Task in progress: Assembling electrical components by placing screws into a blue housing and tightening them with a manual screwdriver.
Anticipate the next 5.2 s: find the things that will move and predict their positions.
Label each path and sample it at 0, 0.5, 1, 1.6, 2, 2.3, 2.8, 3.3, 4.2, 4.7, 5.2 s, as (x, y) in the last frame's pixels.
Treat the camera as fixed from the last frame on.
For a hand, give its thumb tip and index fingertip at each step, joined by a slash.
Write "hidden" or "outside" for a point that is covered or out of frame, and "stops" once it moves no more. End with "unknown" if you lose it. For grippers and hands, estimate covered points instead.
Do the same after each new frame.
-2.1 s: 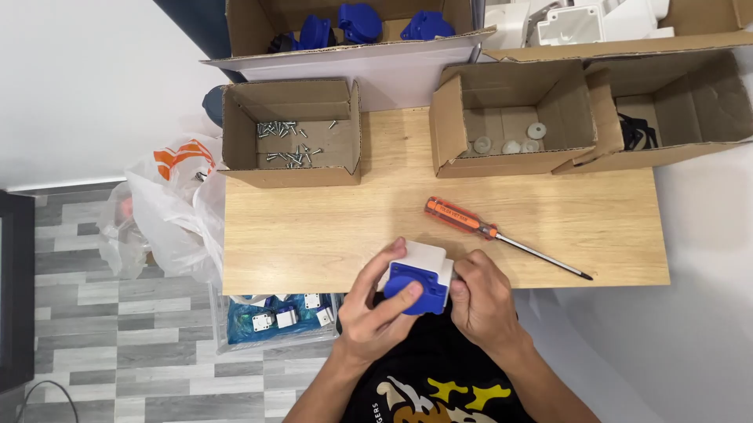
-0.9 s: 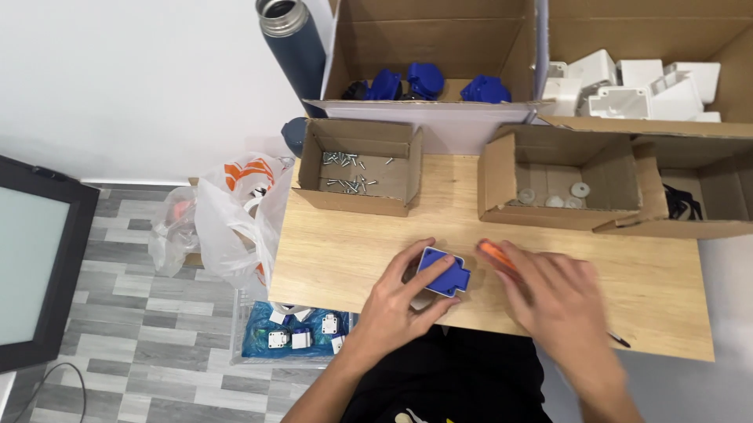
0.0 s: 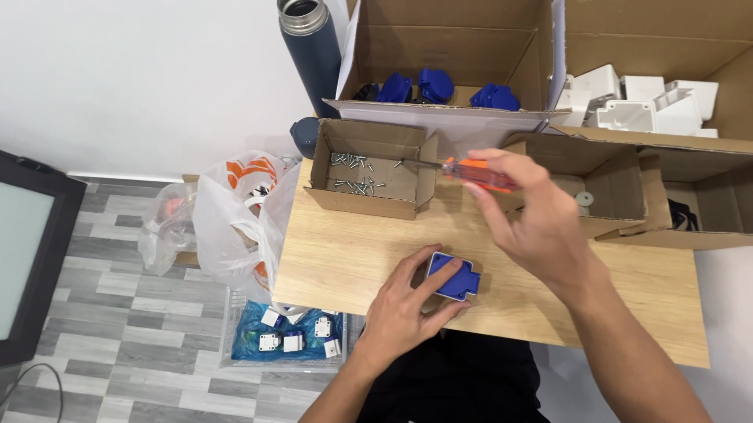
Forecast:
blue and white socket housing: (453, 277) (450, 274) (450, 274) (450, 274) (450, 274) (450, 274) (450, 274) (450, 274) (457, 260) stops
orange-handled screwdriver: (459, 170) (520, 204) (567, 317) (556, 325) (546, 330) (544, 331) (571, 363) (617, 365) (550, 263) (541, 264) (539, 264)
small silver screw: (399, 163) (401, 173) (408, 280) (403, 293) (399, 287) (404, 286) (434, 323) (449, 329) (473, 273) stops
left hand: (468, 306)/(457, 261) (442, 303)/(430, 258) (415, 293)/(398, 259) (411, 291)/(410, 282) (402, 284)/(403, 279) (404, 282)/(406, 279) (433, 315)/(435, 315) (471, 348)/(447, 300) (475, 284)/(470, 236) stops
right hand: (469, 188)/(489, 161) (547, 228)/(603, 211) (640, 343)/(698, 334) (626, 350)/(682, 341) (606, 362)/(670, 354) (598, 363)/(657, 353) (641, 400)/(621, 362) (694, 415)/(689, 345) (579, 286)/(623, 225) (523, 281)/(591, 247) (547, 270)/(588, 234)

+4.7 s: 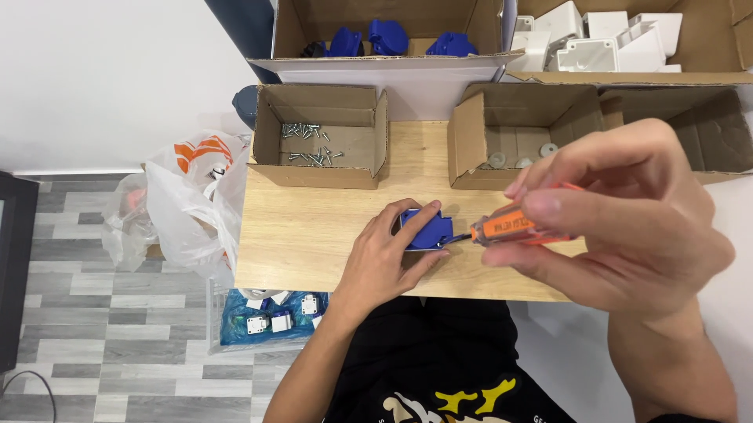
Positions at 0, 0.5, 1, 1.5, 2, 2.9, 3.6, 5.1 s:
right hand: (480, 250)/(547, 207) (504, 236)/(543, 194) (536, 238)/(555, 171) (525, 218)/(538, 151) (475, 247)/(536, 195) (537, 236)/(529, 172) (531, 233)/(547, 168) (503, 235)/(526, 210)

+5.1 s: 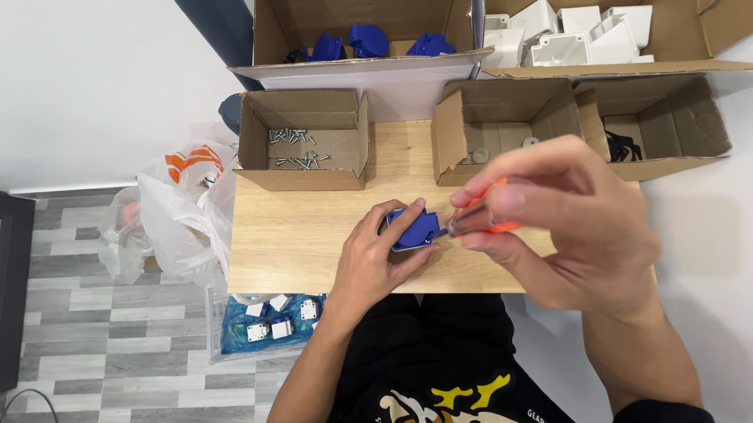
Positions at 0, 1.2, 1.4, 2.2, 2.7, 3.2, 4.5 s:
right hand: (475, 227)/(491, 201) (481, 230)/(482, 161) (449, 245)/(483, 180) (435, 256)/(462, 194) (437, 244)/(466, 189) (469, 242)/(470, 187) (435, 247)/(479, 176)

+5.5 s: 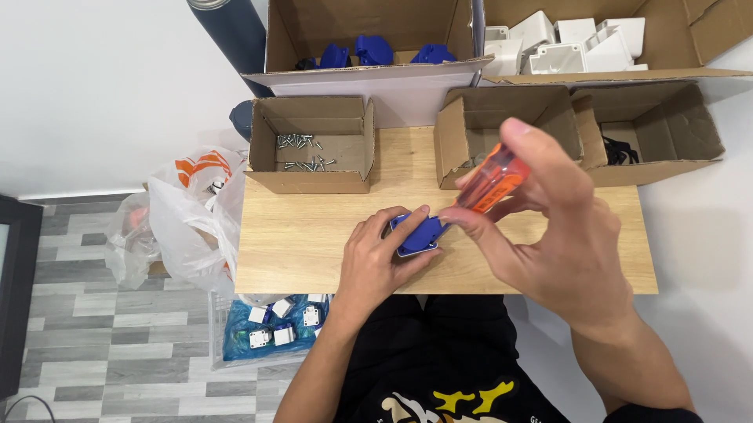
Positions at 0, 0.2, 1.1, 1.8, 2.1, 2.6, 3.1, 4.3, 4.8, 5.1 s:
orange-handled screwdriver: (481, 194) (491, 183) (580, 215) (559, 271) (562, 277) (583, 297) (563, 276) (535, 299) (587, 304) (614, 302)
small silver screw: hidden hidden hidden hidden hidden hidden (357, 194) (421, 287) (421, 288) (451, 289)
left hand: (440, 251)/(424, 207) (442, 251)/(425, 209) (372, 204)/(371, 184) (315, 159)/(315, 143) (317, 159)/(316, 144) (321, 162)/(316, 144) (353, 199)/(363, 174) (418, 294)/(425, 285) (419, 290)/(417, 285) (449, 297)/(445, 292)
right hand: (448, 215)/(510, 137) (454, 213)/(520, 131) (643, 181)/(656, 154) (597, 242)/(575, 226) (600, 250)/(579, 233) (618, 269)/(591, 251) (601, 276)/(602, 261) (585, 314)/(630, 303) (621, 320)/(657, 309) (640, 325)/(680, 314)

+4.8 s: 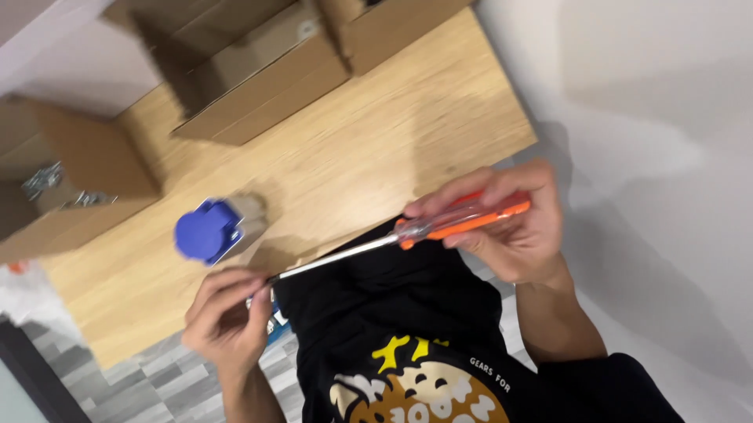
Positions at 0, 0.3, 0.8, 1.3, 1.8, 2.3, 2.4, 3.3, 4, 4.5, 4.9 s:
orange-handled screwdriver: (406, 235) (443, 212) (466, 208) (466, 228) (444, 246) (421, 233) (401, 225) (205, 237) outside (75, 285) (62, 295)
small silver screw: (267, 281) (295, 268) (314, 236) (301, 260) (273, 301) (258, 325) (246, 317) (142, 311) outside (55, 349) (44, 354)
left hand: (266, 285)/(259, 281) (296, 279)/(286, 276) (308, 257)/(301, 254) (303, 267)/(302, 261) (269, 313)/(262, 308) (240, 349)/(236, 344) (243, 342)/(223, 338) (256, 249)/(196, 217) (251, 259)/(211, 218) (253, 255)/(218, 213) (254, 253)/(216, 212)
right hand: (456, 232)/(484, 204) (485, 223)/(519, 193) (519, 223)/(570, 184) (521, 235)/(572, 198) (504, 254)/(550, 211) (493, 257)/(471, 160) (484, 233)/(438, 124) (210, 262)/(197, 140) (75, 327)/outside (119, 306)/outside (126, 270)/outside

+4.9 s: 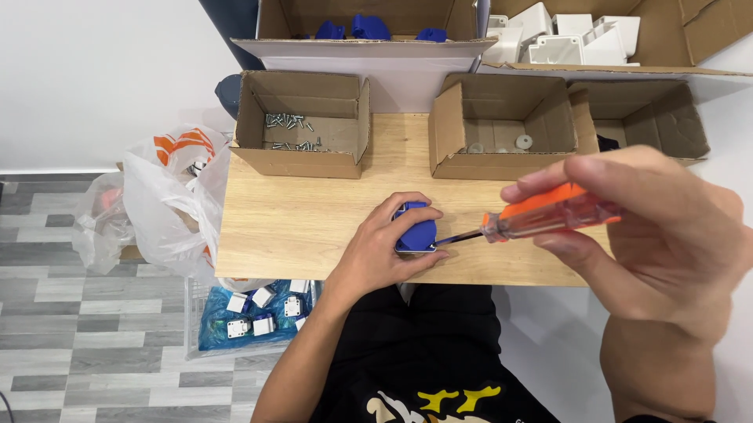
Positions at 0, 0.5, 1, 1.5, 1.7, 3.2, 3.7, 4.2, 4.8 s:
orange-handled screwdriver: (518, 222) (521, 229) (513, 223) (512, 223) (509, 231) (508, 219) (503, 225) (500, 226) (497, 220)
right hand: (542, 228)/(580, 158) (563, 244)/(578, 166) (498, 240)/(566, 184) (532, 232)/(580, 182) (497, 252)/(559, 207) (502, 239)/(554, 169) (496, 236)/(545, 187) (535, 225)/(554, 172) (527, 226)/(541, 170)

